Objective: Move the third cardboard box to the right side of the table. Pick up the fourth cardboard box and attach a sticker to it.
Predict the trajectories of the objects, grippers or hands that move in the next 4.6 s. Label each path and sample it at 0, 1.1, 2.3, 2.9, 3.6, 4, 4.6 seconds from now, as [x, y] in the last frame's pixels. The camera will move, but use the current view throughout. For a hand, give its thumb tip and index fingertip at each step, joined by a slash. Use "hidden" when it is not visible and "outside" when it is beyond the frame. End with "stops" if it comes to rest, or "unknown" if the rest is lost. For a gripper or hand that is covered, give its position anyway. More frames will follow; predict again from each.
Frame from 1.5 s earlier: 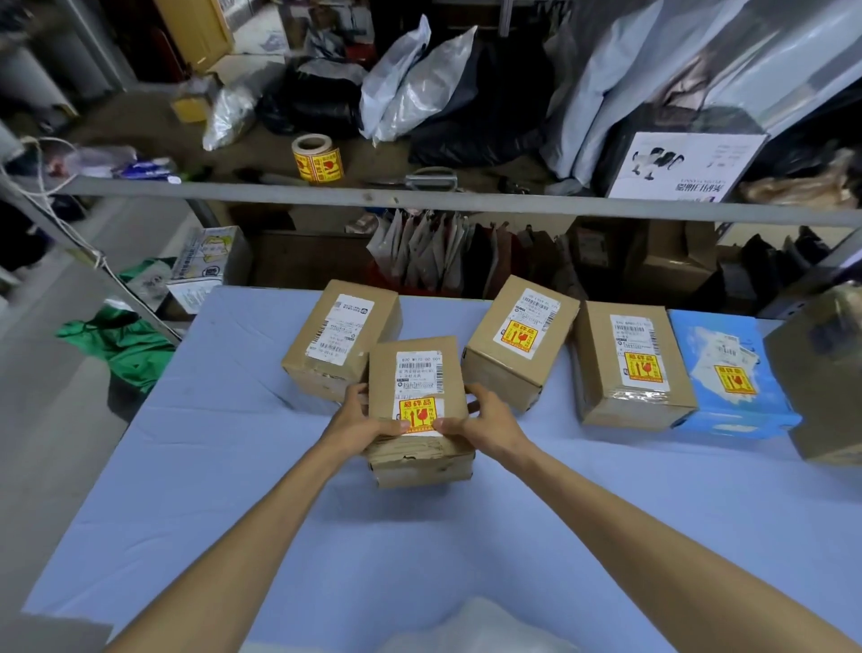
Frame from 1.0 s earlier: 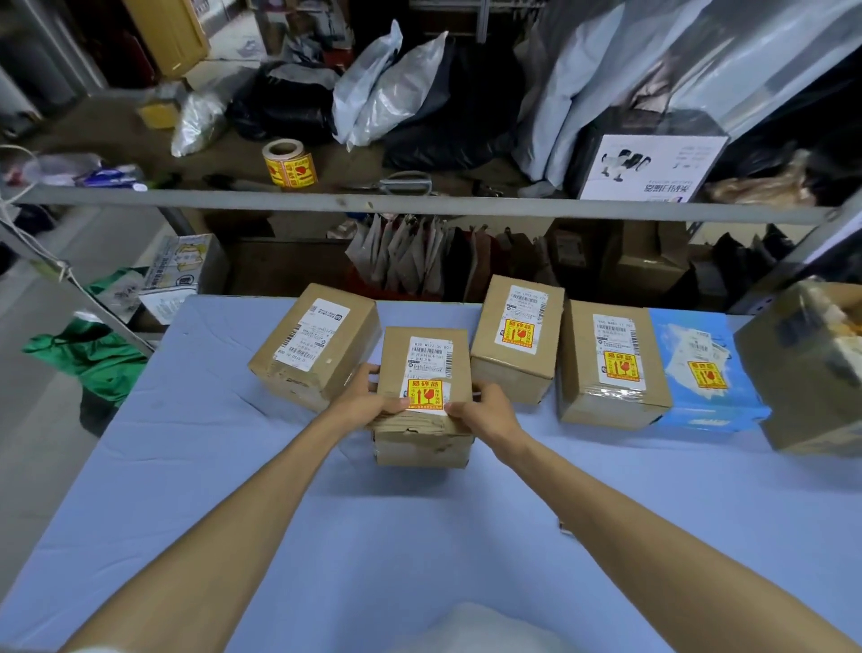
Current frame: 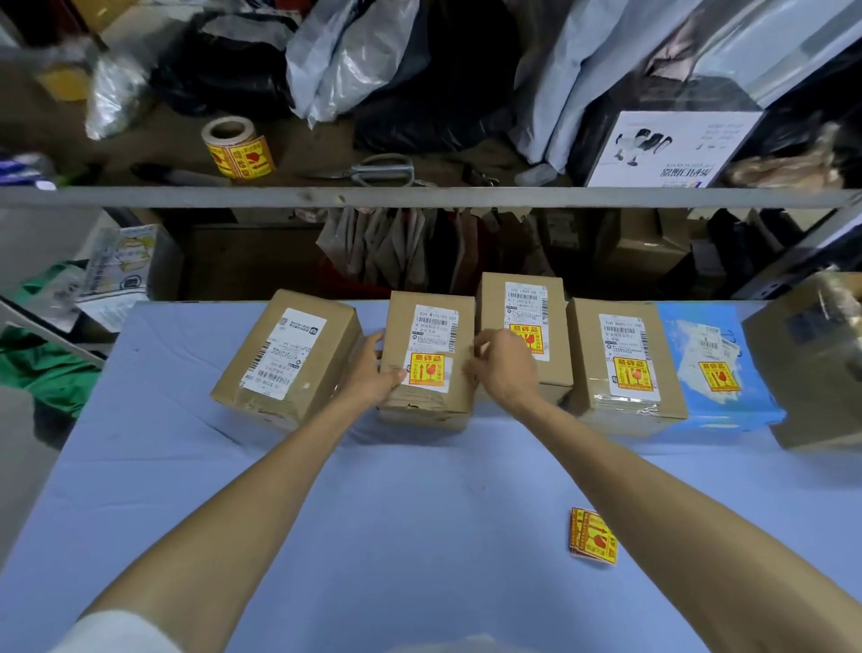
cardboard box with label and fragile sticker: [428, 357] [421, 361] [426, 378] stops
cardboard box with white shipping label: [287, 358] [288, 363] [300, 515] [476, 532] [531, 532] stops
left hand: [403, 372]/[385, 332] [322, 364]/[321, 344] [287, 561]/[234, 496] [473, 580]/[421, 490] [519, 572]/[471, 482] [527, 567]/[470, 486] [527, 561]/[468, 490]
right hand: [472, 362]/[480, 351] [395, 397]/[397, 374] [317, 573]/[336, 476] [503, 587]/[526, 480] [556, 579]/[577, 480] [595, 531]/[585, 498] [601, 540]/[611, 525]

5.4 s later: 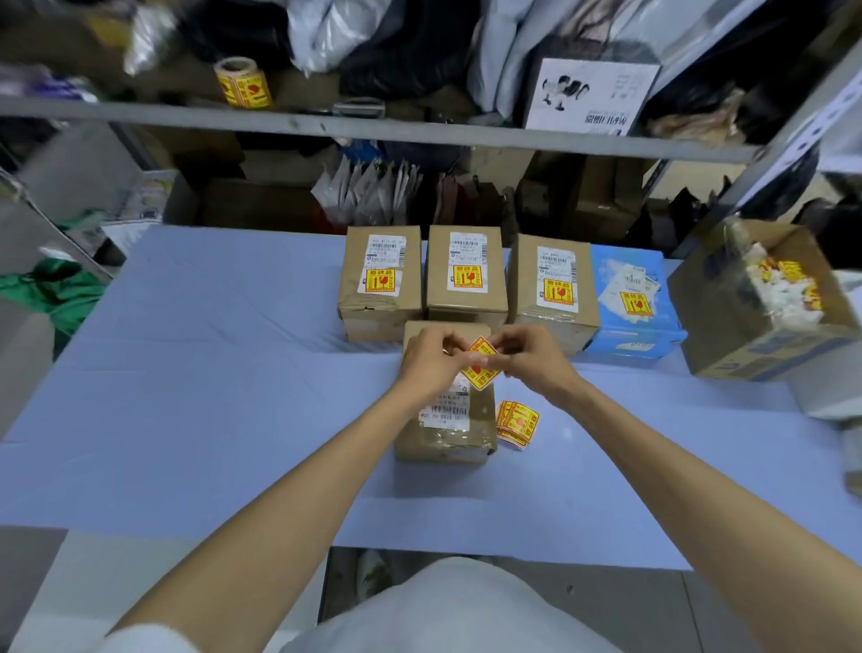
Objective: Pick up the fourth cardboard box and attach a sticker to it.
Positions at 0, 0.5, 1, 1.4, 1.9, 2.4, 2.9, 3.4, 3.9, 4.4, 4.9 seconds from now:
yellow and red fragile sticker: [481, 364] [456, 344] [460, 347] [464, 345] [475, 349] [476, 348] [474, 350] [462, 348] [457, 352] [458, 352] [451, 350]
left hand: [486, 354]/[472, 350] [446, 340]/[443, 340] [446, 337]/[443, 339] [446, 347]/[445, 347] [448, 351]/[453, 358] [451, 350]/[452, 356] [449, 355]/[453, 359] [452, 352]/[457, 355] [452, 351]/[460, 358] [460, 334]/[453, 353] [448, 326]/[445, 346]
right hand: [474, 360]/[481, 357] [461, 346]/[465, 349] [457, 347]/[460, 342] [466, 339]/[466, 336] [477, 339]/[475, 336] [479, 337]/[476, 333] [477, 340]/[473, 338] [467, 347]/[476, 331] [458, 349]/[452, 353] [456, 344]/[449, 352] [463, 337]/[454, 346]

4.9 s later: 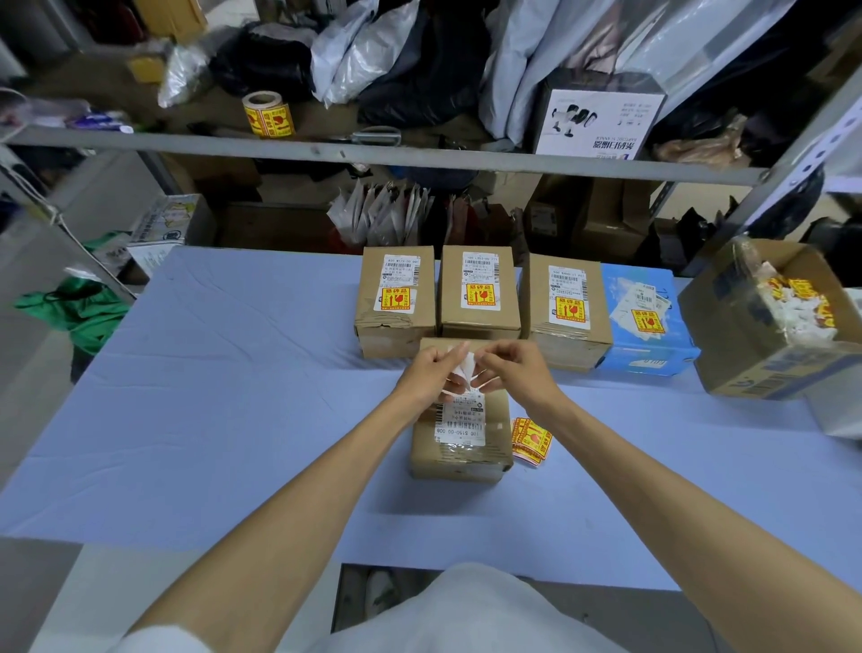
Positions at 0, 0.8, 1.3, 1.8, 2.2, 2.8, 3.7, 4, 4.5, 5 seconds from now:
yellow and red fragile sticker: [467, 366] [478, 357] [474, 363] [482, 356] [472, 352] [476, 361] [469, 379] [469, 389] [464, 409] [464, 414]
left hand: [464, 343]/[461, 362] [433, 345]/[437, 366] [444, 356]/[459, 364] [488, 350]/[479, 350] [473, 353]/[468, 351] [466, 366]/[462, 352] [451, 379]/[444, 377] [453, 390]/[449, 387] [449, 405]/[447, 402] [449, 414]/[447, 410]
right hand: [479, 353]/[471, 362] [503, 351]/[494, 355] [498, 353]/[489, 359] [493, 352]/[481, 356] [496, 349]/[474, 353] [492, 361]/[491, 367] [484, 378]/[483, 383] [484, 388]/[484, 394] [470, 421]/[485, 390] [474, 423]/[491, 405]

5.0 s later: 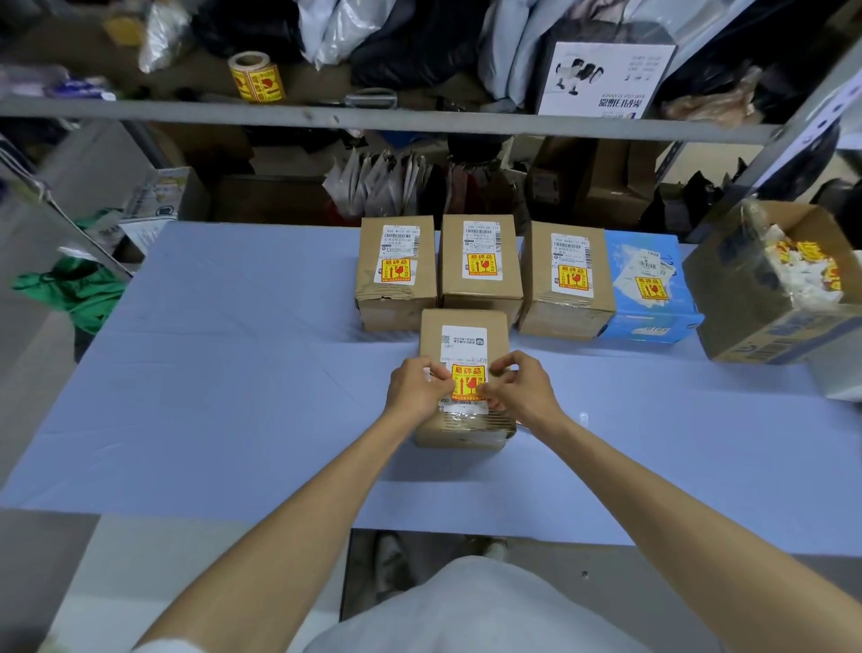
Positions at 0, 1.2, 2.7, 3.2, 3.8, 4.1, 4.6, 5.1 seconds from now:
white sticker backing paper: hidden hidden hidden [479, 291] [481, 286] [502, 277] [500, 279] [563, 279]
left hand: [453, 384]/[450, 379] [462, 384]/[451, 377] [476, 294]/[478, 304] [478, 289]/[478, 284] [483, 288]/[474, 277] [498, 287]/[501, 275] [493, 277]/[500, 277] [558, 282]/[559, 280]
right hand: [477, 392]/[494, 374] [464, 392]/[461, 376] [479, 303]/[473, 301] [472, 300]/[473, 299] [478, 294]/[480, 286] [497, 273]/[499, 290] [505, 281]/[504, 271] [562, 279]/[560, 276]

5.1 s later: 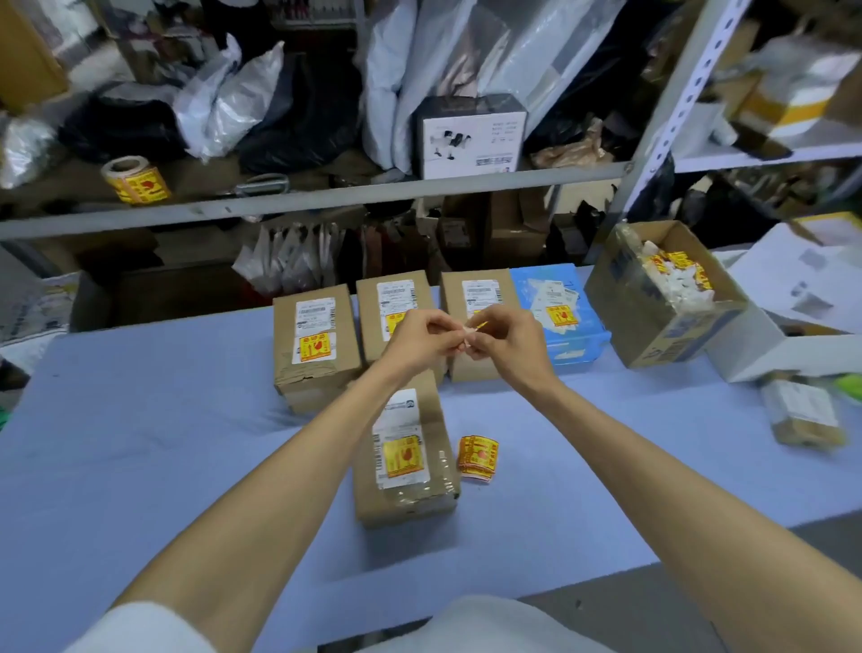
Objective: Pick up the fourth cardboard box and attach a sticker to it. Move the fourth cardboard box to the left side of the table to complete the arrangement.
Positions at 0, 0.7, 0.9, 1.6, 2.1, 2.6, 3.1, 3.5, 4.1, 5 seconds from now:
cardboard box with white shipping label: [403, 451] [403, 451] [403, 451] [403, 451] [403, 451] [403, 441] [368, 458] [256, 494] [205, 388] [222, 367]
white sticker backing paper: [470, 333] [677, 309] [703, 284] hidden hidden hidden hidden hidden hidden hidden
left hand: [465, 336]/[466, 334] [641, 309]/[634, 295] [662, 283]/[651, 267] [562, 299]/[549, 283] [385, 398]/[390, 381] [391, 453]/[353, 413] [353, 488]/[309, 435] [234, 531]/[186, 485] [179, 405]/[146, 372] [198, 377]/[171, 353]
right hand: [469, 333]/[466, 331] [676, 309]/[678, 307] [709, 284]/[707, 279] [587, 292]/[590, 279] [445, 384]/[448, 367] [428, 434]/[437, 408] [378, 463]/[395, 414] [258, 500]/[271, 440] [202, 403]/[228, 365] [218, 378]/[243, 349]

